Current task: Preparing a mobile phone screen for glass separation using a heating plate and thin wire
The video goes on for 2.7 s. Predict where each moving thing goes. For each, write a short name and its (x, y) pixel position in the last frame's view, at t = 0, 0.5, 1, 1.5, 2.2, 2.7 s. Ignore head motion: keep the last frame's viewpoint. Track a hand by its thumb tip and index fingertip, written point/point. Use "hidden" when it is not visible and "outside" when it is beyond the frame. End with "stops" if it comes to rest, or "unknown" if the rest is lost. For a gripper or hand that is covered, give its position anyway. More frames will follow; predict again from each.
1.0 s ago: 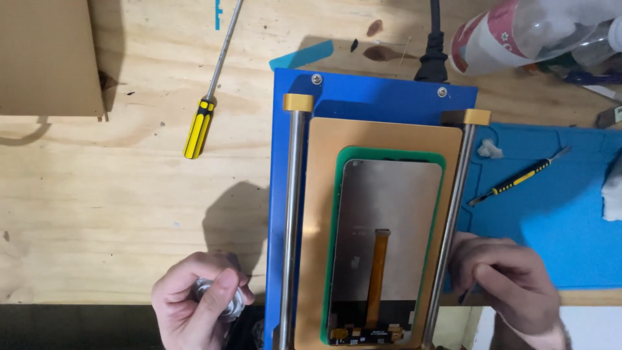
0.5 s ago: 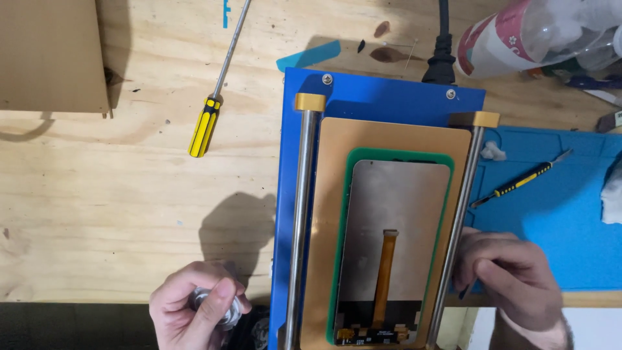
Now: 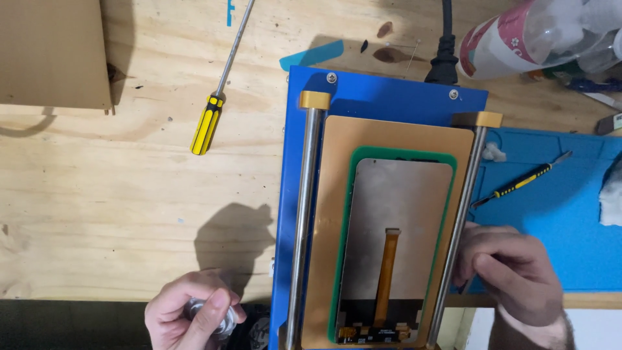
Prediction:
small silver wire spool: (213, 317) (211, 312) (209, 297) (226, 286) (238, 272) (244, 281)
thin black wire handle stick: (464, 286) (464, 286) (474, 295) (470, 307) (466, 324) (469, 319)
left hand: (223, 294)/(231, 306) (214, 290)/(225, 296) (207, 275)/(215, 280) (224, 265)/(231, 274) (238, 255)/(241, 260) (247, 261)/(252, 267)
right hand: (477, 253)/(461, 279) (472, 257)/(455, 282) (475, 270)/(459, 289) (471, 280)/(454, 302) (471, 297)/(453, 323) (476, 291)/(458, 317)

